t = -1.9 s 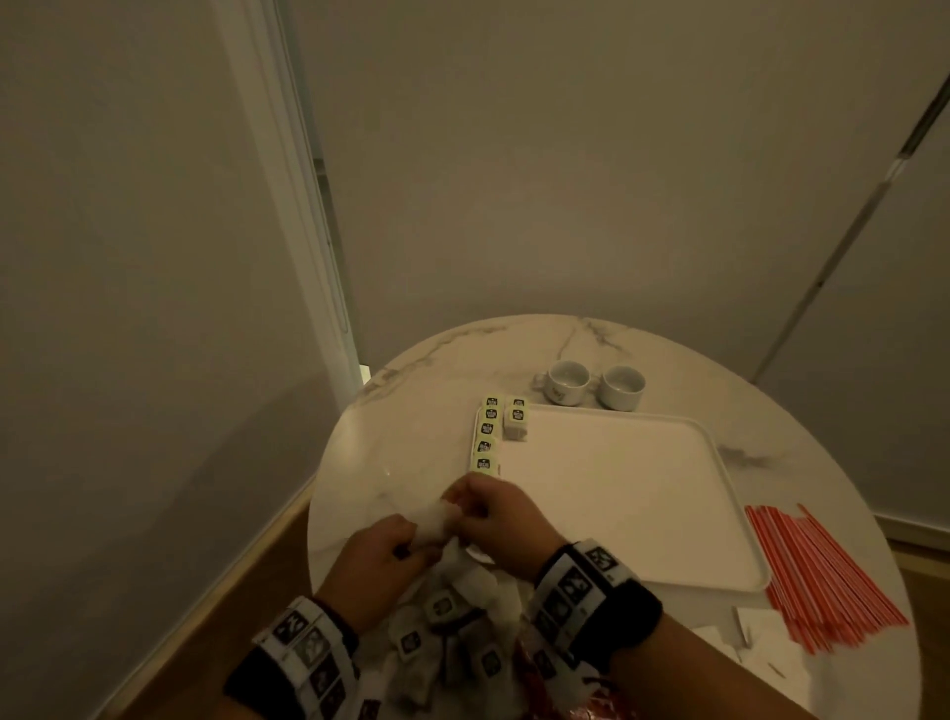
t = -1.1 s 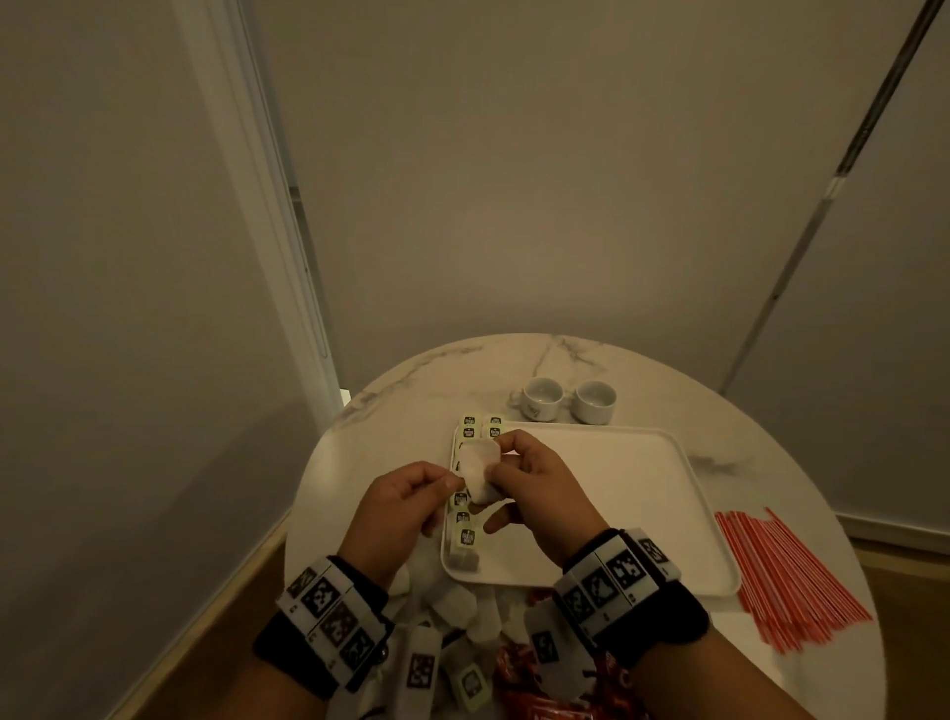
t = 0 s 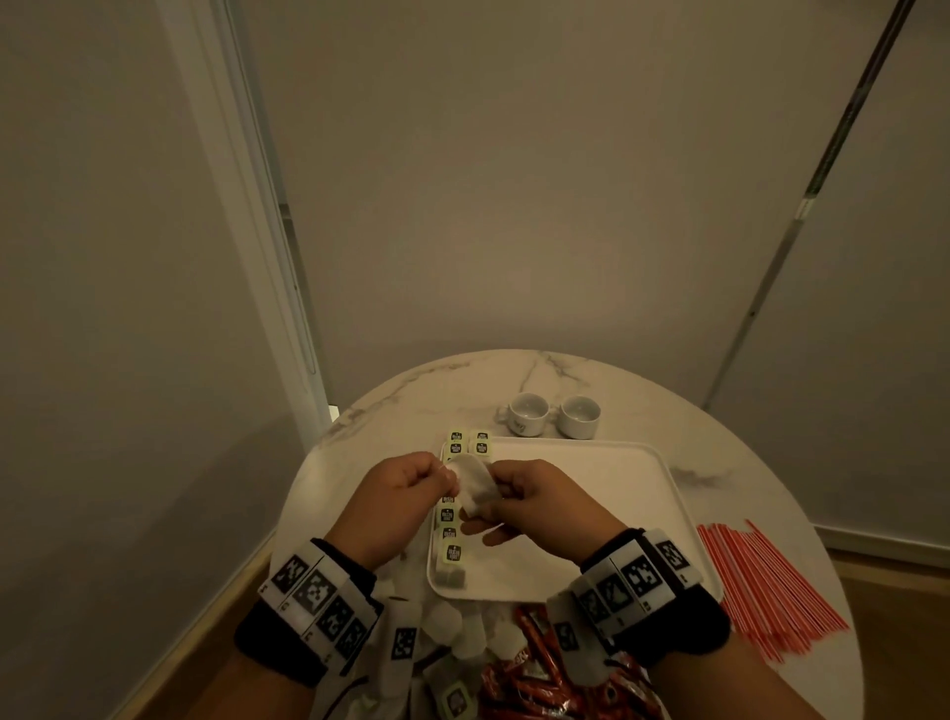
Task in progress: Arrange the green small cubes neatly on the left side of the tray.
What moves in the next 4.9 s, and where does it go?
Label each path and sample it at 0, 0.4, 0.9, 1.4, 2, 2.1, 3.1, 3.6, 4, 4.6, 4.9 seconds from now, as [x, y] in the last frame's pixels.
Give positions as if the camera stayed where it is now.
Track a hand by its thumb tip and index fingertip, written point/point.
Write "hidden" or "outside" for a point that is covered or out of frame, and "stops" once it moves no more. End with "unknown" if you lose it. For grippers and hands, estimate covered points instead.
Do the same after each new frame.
tea bag with green tag: [473, 481] [477, 481] [491, 472] [495, 467] [475, 499] [474, 490] [485, 462] [485, 472] [476, 464] stops
left hand: [449, 471]/[454, 495] [447, 460]/[454, 475] [476, 473]/[480, 491] [483, 535]/[497, 545] [464, 461]/[488, 436] [465, 446]/[495, 424] [476, 456]/[493, 449] [476, 455]/[461, 395] [463, 451]/[456, 417] [463, 444]/[461, 413] [464, 452]/[460, 421]
right hand: [484, 509]/[467, 497] [493, 500]/[483, 491] [486, 456]/[499, 486] [498, 449]/[479, 452] [473, 489]/[471, 498] [474, 486]/[468, 490] [501, 443]/[485, 431] [499, 438]/[489, 436] [503, 449]/[484, 446] [498, 451]/[485, 452] [485, 464]/[486, 456]

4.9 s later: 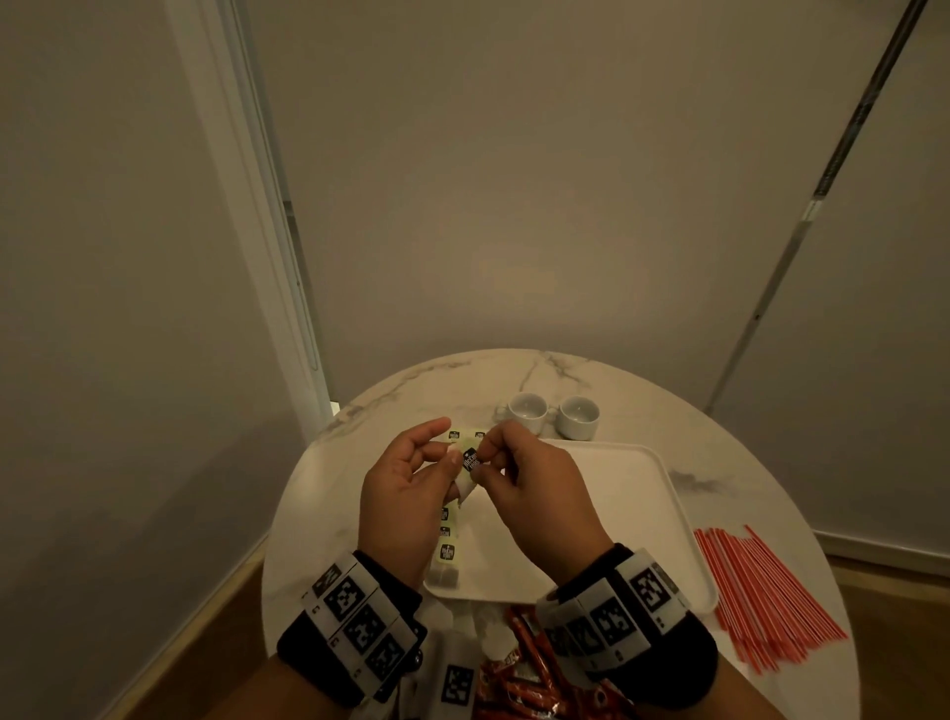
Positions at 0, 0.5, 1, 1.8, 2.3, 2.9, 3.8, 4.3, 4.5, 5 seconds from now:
tea bag with green tag: [466, 469] [471, 481] [484, 464] [485, 460] [475, 465] stops
tea bag with green tag: hidden hidden hidden hidden hidden [375, 570] [376, 550] [422, 503] [439, 501] [452, 487]
left hand: [455, 452]/[451, 421] [460, 464]/[459, 438] [481, 477]/[482, 466] [446, 454]/[453, 455] [410, 456]/[423, 452] [373, 470]/[388, 463] [384, 564]/[383, 547] [411, 495]/[420, 507] [427, 501]/[432, 504] [443, 479]/[451, 499]
right hand: [476, 465]/[477, 456] [481, 468]/[484, 480] [491, 461]/[490, 463] [494, 478]/[496, 469] [490, 471]/[497, 460] [467, 458]/[481, 480] [440, 547]/[436, 520] [433, 514]/[428, 520] [443, 518]/[443, 520] [460, 486]/[456, 494]

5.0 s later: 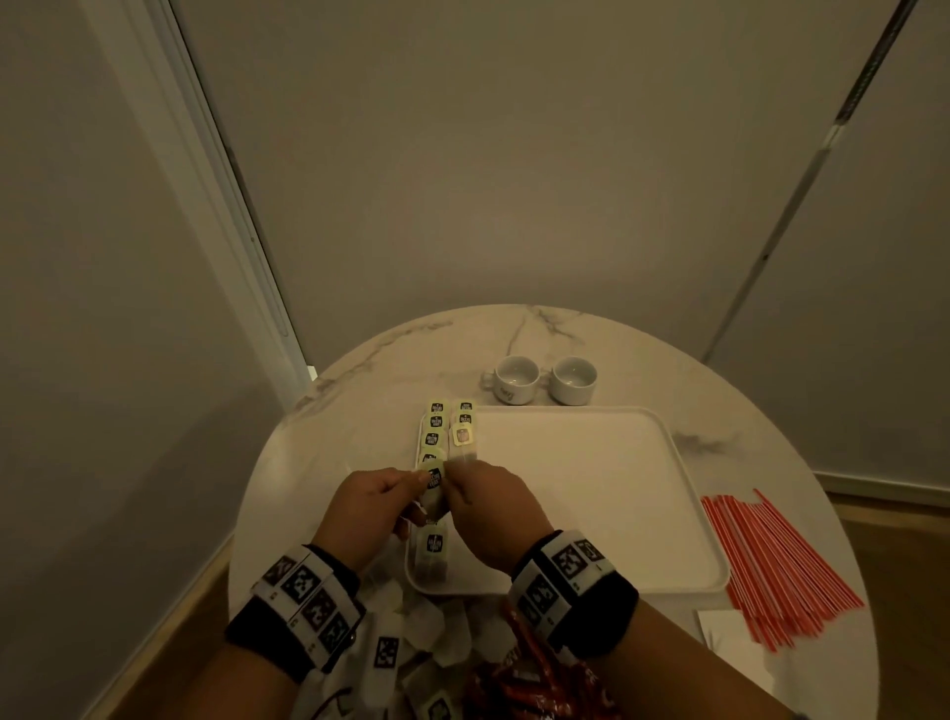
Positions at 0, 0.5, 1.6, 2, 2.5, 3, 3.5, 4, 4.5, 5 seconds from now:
tea bag with green tag: [432, 487] [433, 497] [462, 464] stops
tea bag with green tag: hidden hidden [377, 589] [377, 589] [391, 590] [388, 590] [368, 558] [402, 503] [413, 491] [454, 478]
left hand: [423, 471]/[434, 492] [435, 492]/[431, 516] [379, 464]/[386, 475] [355, 469]/[364, 477] [407, 588]/[396, 569] [402, 589]/[391, 570] [364, 556]/[359, 558] [396, 510]/[404, 479] [393, 476]/[409, 486] [406, 487]/[413, 481]
right hand: [444, 477]/[440, 483] [436, 480]/[425, 481] [475, 474]/[487, 454] [476, 470]/[486, 454] [489, 473]/[491, 459] [484, 469]/[485, 461] [443, 525]/[438, 517] [417, 495]/[421, 503] [429, 506]/[428, 511] [456, 496]/[464, 493]

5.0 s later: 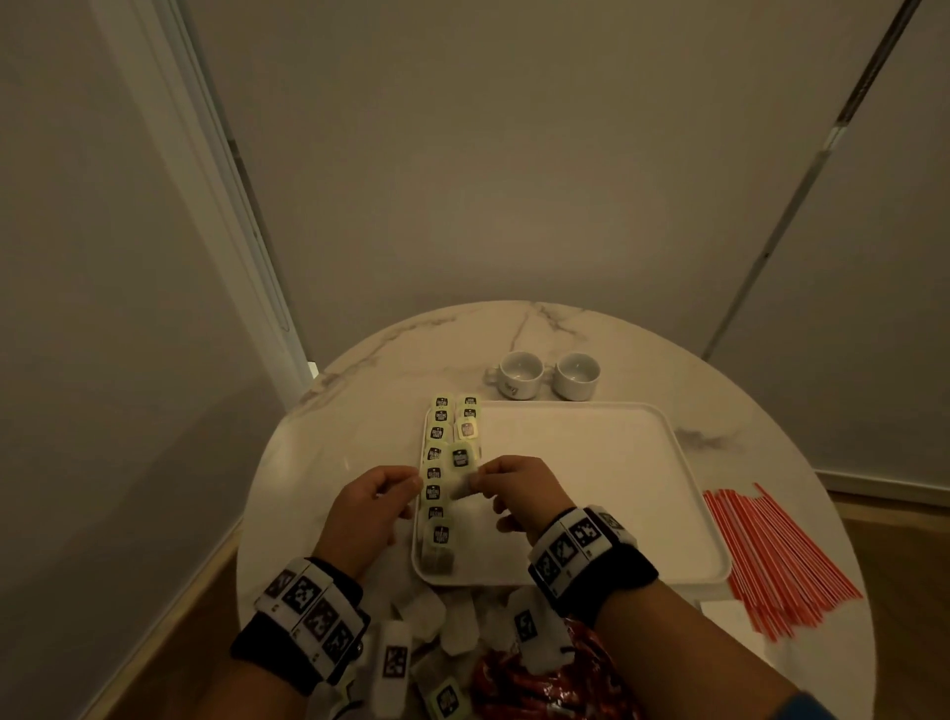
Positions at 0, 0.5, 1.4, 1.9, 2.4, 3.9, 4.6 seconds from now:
left hand: [414, 478]/[421, 472] [430, 478]/[432, 468] [435, 480]/[433, 469] [432, 481]/[432, 469] [434, 479]/[432, 466] [393, 496]/[394, 510] [406, 502]/[404, 506]
right hand: [463, 487]/[471, 485] [461, 488]/[482, 495] [464, 489]/[483, 490] [474, 488]/[485, 491] [470, 490]/[485, 489] [485, 506]/[485, 478] [477, 499]/[493, 470]

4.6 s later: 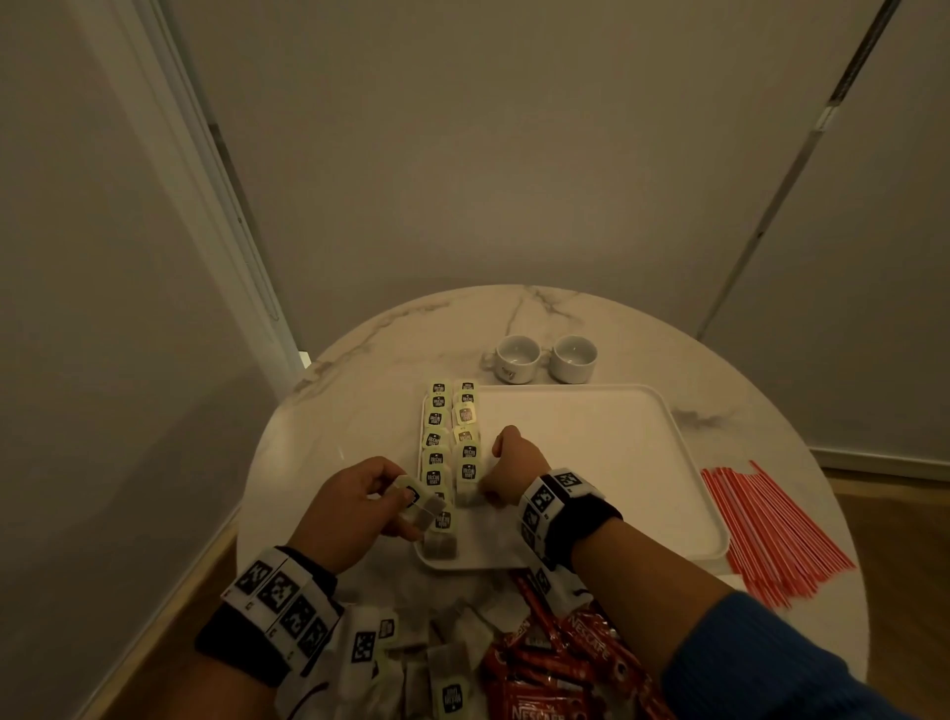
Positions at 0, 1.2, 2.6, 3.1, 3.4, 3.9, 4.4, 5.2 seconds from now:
tea bag with green tag: [417, 502] [478, 497] [466, 476] [476, 501] [473, 504] [470, 504] [472, 502] [473, 497]
left hand: [408, 488]/[406, 493] [419, 482]/[430, 477] [460, 470]/[462, 470] [447, 520]/[442, 500] [449, 530]/[459, 512] [442, 511]/[452, 503] [361, 536]/[358, 520] [329, 635]/[328, 600]
right hand: [478, 483]/[493, 454] [481, 528]/[505, 500] [477, 494]/[488, 468] [476, 515]/[498, 495] [485, 514]/[493, 501] [483, 512]/[488, 502] [480, 511]/[490, 508] [400, 602]/[392, 578]

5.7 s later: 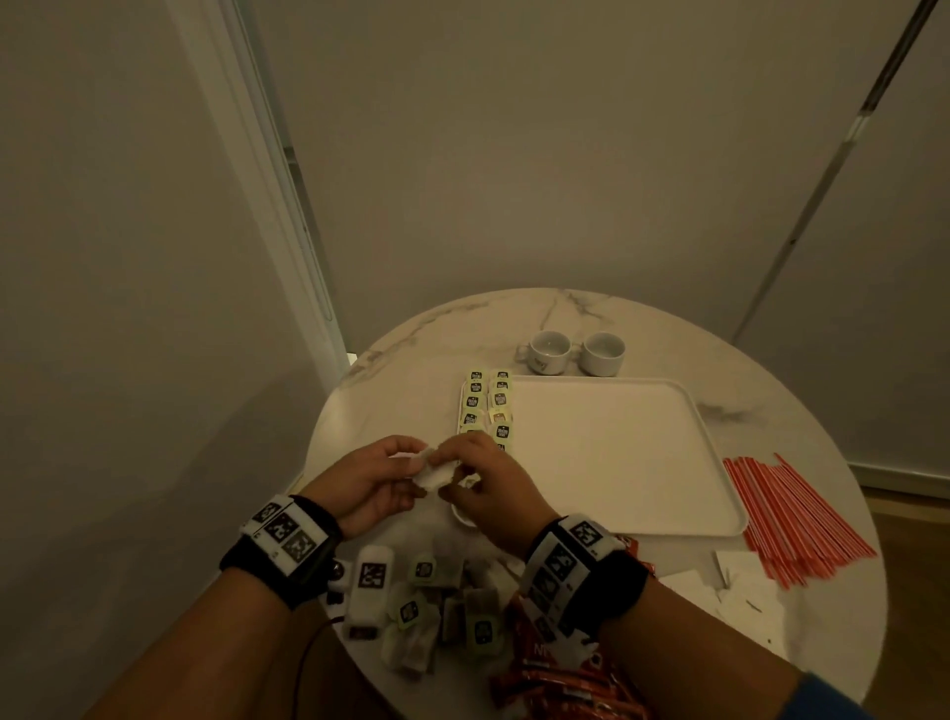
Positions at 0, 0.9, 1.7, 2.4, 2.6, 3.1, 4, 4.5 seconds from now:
tea bag with green tag: [433, 474] [498, 469] [503, 495] stops
tea bag with green tag: hidden hidden hidden hidden hidden hidden [512, 549] [517, 448]
left hand: [428, 464]/[426, 450] [470, 459]/[470, 454] [477, 523]/[489, 501] [475, 475]/[483, 438] [486, 454]/[504, 423] [487, 443]/[510, 421] [502, 561]/[504, 531] [518, 460]/[526, 474]
right hand: [443, 490]/[429, 463] [512, 476]/[509, 484] [515, 497]/[525, 487] [511, 473]/[523, 469] [518, 467]/[520, 447] [511, 467]/[519, 467] [516, 569]/[504, 530] [522, 450]/[530, 449]

